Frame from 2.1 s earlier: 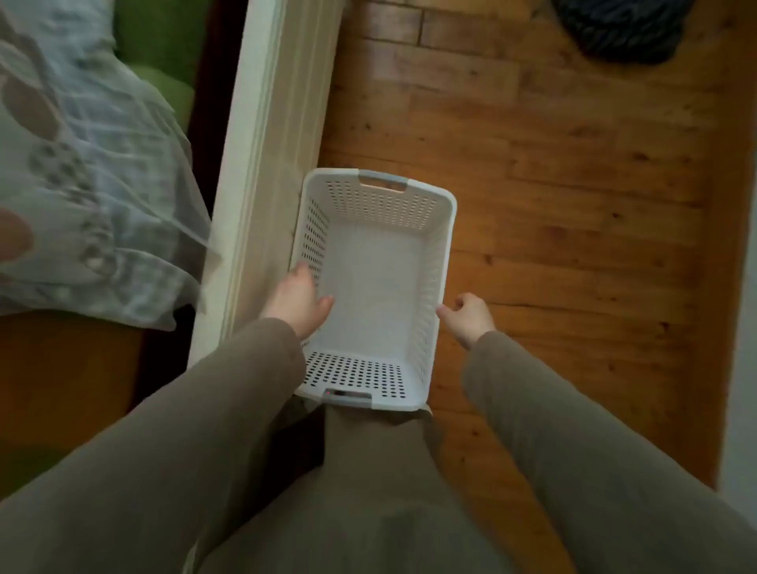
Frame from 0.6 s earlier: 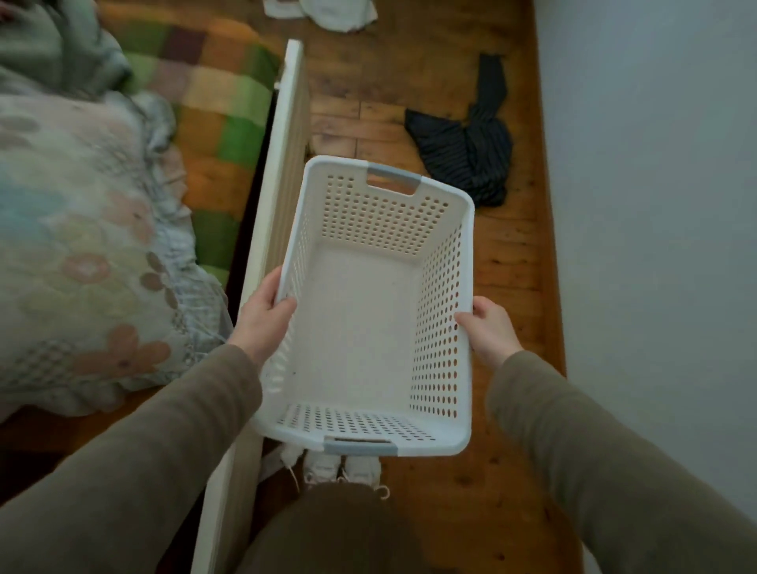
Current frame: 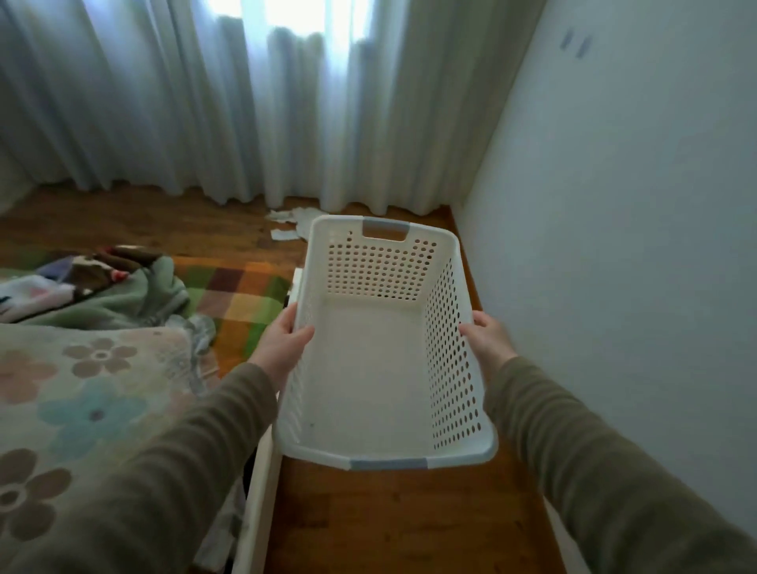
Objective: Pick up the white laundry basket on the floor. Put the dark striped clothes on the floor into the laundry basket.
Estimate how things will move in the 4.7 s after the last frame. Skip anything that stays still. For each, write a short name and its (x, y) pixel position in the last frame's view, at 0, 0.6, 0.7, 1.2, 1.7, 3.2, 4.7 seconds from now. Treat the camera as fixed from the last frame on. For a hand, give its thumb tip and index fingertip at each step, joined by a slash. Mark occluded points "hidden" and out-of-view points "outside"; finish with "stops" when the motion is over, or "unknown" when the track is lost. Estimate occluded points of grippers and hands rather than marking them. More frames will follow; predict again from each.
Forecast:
white laundry basket: (381, 346) (417, 225) (429, 205) (446, 149) (418, 110) (380, 191) (373, 270)
dark striped garment: (433, 335) (433, 335) (433, 335) (433, 335) (433, 335) (433, 335) (431, 310)
left hand: (320, 324)/(319, 299) (363, 203)/(363, 162) (372, 180)/(370, 146) (392, 120)/(399, 94) (377, 82)/(381, 61) (358, 178)/(353, 169) (360, 259)/(357, 249)
right hand: (460, 323)/(451, 321) (494, 205)/(485, 204) (504, 186)/(493, 185) (511, 126)/(501, 130) (471, 100)/(466, 100) (408, 193)/(406, 193) (406, 322)/(425, 313)

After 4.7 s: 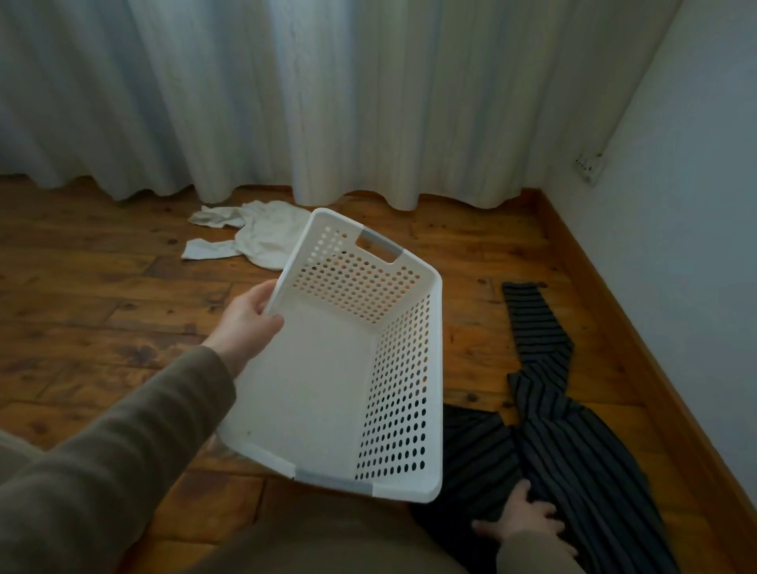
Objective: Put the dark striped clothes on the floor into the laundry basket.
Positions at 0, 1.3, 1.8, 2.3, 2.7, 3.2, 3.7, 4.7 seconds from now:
white laundry basket: (345, 357) (395, 370) (399, 370) (393, 367) (392, 363) (396, 365) stops
dark striped garment: (550, 467) (487, 372) (460, 405) (457, 394) (422, 388) (406, 412) (405, 411) (401, 416)
left hand: (292, 318)/(292, 278) (361, 330)/(359, 287) (354, 332)/(354, 290) (345, 337)/(348, 291) (350, 337)/(353, 292) (350, 341)/(361, 291) stops
right hand: (472, 518)/(532, 478) (413, 332)/(405, 329) (525, 398)/(498, 424) (501, 359)/(509, 353) (380, 380)/(375, 359) (483, 363)/(504, 370) (496, 350)/(490, 343) (493, 353)/(492, 350)

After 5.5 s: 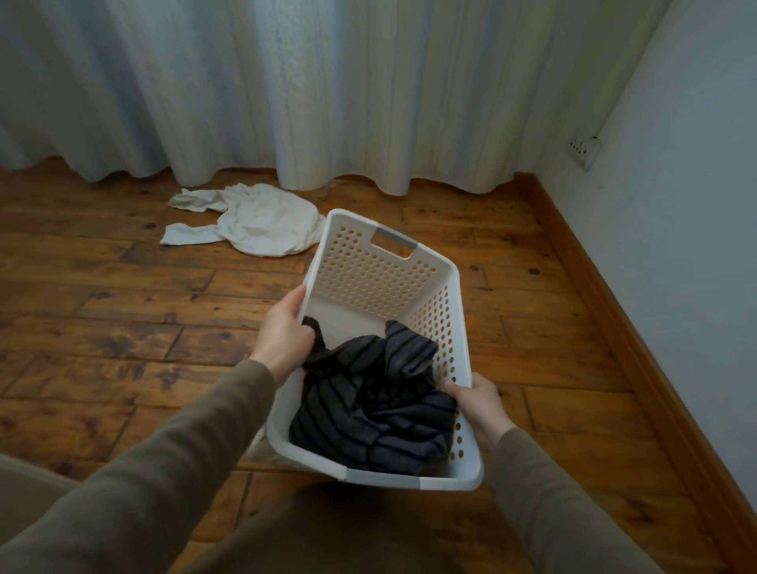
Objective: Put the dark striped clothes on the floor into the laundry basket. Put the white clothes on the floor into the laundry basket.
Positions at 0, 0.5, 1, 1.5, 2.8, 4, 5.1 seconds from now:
white laundry basket: (378, 353) (375, 269) outside hidden outside (93, 118) (132, 162)
dark striped garment: (374, 402) (391, 317) outside hidden outside (121, 134) (147, 179)
white garment: (260, 219) (260, 219) (260, 219) (260, 219) (260, 219) (260, 219) (257, 193)
left hand: (310, 329)/(315, 281) (278, 251)/(285, 208) outside unknown
right hand: (447, 384)/(447, 377) (469, 286)/(468, 288) outside unknown

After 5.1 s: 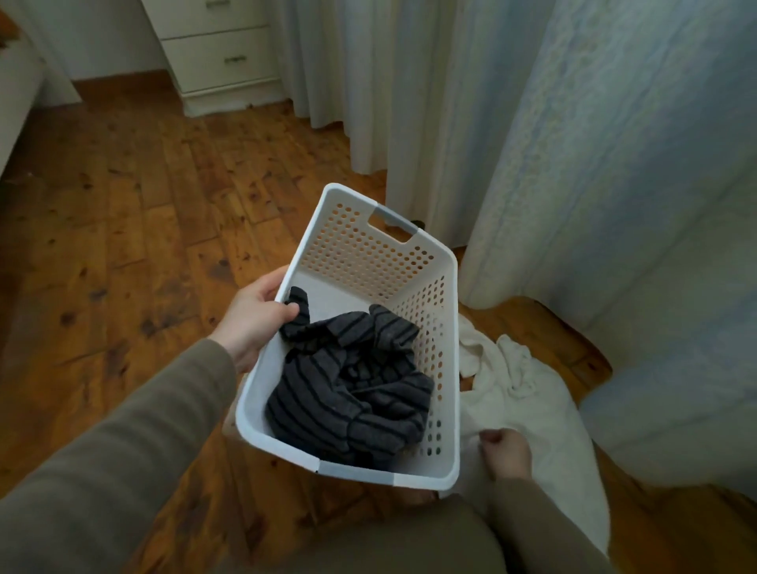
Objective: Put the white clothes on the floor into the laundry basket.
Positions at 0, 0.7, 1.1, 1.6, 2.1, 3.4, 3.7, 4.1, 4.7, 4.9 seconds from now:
white laundry basket: (358, 341) (383, 359) (380, 358) (386, 364) (390, 363) (382, 366) (383, 366) (382, 366) (372, 364) (373, 362)
dark striped garment: (351, 386) (370, 416) (410, 464) (416, 469) (413, 473) (411, 469) (413, 468) (413, 452) stops
white garment: (526, 432) (429, 323) (386, 394) (396, 397) (385, 389) (369, 407) (374, 400) (360, 373) (355, 386) (354, 387)
left hand: (295, 309)/(302, 261) (322, 332)/(326, 281) (317, 334)/(328, 285) (322, 335)/(332, 281) (335, 334)/(348, 288) (316, 341)/(334, 288) (328, 332)/(336, 287) (327, 335)/(334, 290) (309, 335)/(319, 287) (320, 334)/(322, 290)
right hand: (485, 442)/(484, 443) (450, 286)/(429, 287) (484, 315)/(479, 314) (486, 340)/(486, 340) (360, 315)/(361, 311) (348, 339)/(345, 358) (385, 370)/(399, 332) (374, 301)/(380, 280) (445, 308)/(441, 305) (448, 342)/(458, 344)

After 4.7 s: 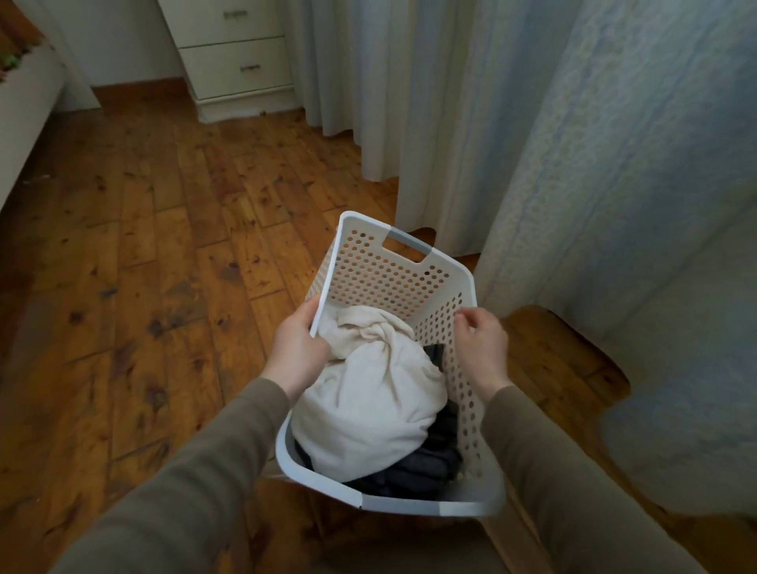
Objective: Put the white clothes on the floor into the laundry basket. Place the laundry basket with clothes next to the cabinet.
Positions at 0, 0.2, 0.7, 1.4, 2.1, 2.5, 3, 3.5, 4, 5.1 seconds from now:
white laundry basket: (386, 367) (386, 366) (383, 338) (410, 63) hidden hidden hidden hidden hidden outside
dark striped garment: (423, 459) (424, 454) (439, 414) (553, 147) hidden hidden hidden hidden hidden outside
white garment: (367, 391) (364, 392) (375, 365) (394, 103) hidden hidden hidden hidden hidden outside
left hand: (323, 336)/(333, 288) (334, 335)/(336, 290) (305, 327)/(311, 282) (244, 24)/outside unknown
right hand: (460, 313)/(454, 310) (462, 348)/(472, 350) (460, 342)/(457, 322) (580, 60)/(541, 73) unknown

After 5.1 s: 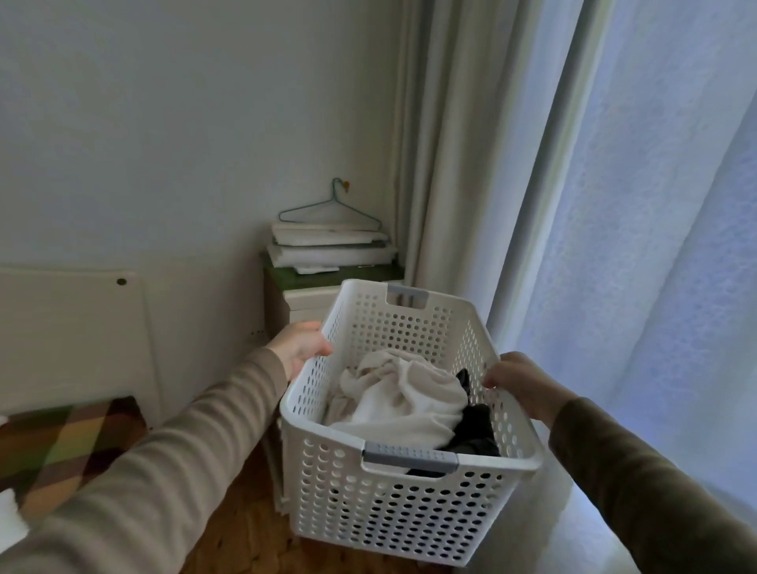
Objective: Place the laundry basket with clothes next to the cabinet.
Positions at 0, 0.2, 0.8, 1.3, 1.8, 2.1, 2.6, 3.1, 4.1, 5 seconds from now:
white laundry basket: (405, 419) (391, 397) (385, 345) (384, 355) (377, 400) (369, 439) (357, 490) (355, 510) (348, 515) (335, 499)
dark striped garment: (473, 431) (448, 406) (420, 359) (401, 384) (384, 438) (371, 479) (356, 532) (352, 551) (346, 554) (318, 529)
white garment: (396, 400) (384, 381) (381, 341) (378, 359) (368, 411) (360, 449) (348, 500) (347, 520) (342, 522) (331, 504)
left hand: (330, 349)/(336, 327) (328, 340)/(333, 324) (346, 313)/(351, 303) (357, 329)/(365, 322) (350, 380)/(356, 373) (343, 418)/(348, 412) (333, 468)/(338, 462) (335, 488)/(340, 480) (310, 516)/(306, 508) (295, 494)/(293, 484)
right hand: (491, 383)/(486, 377) (463, 367)/(460, 363) (439, 337)/(434, 332) (426, 361)/(426, 361) (413, 419)/(409, 415) (401, 464)/(397, 456) (383, 516)/(383, 511) (377, 535)/(381, 532) (373, 533)/(377, 530) (348, 516)/(350, 514)

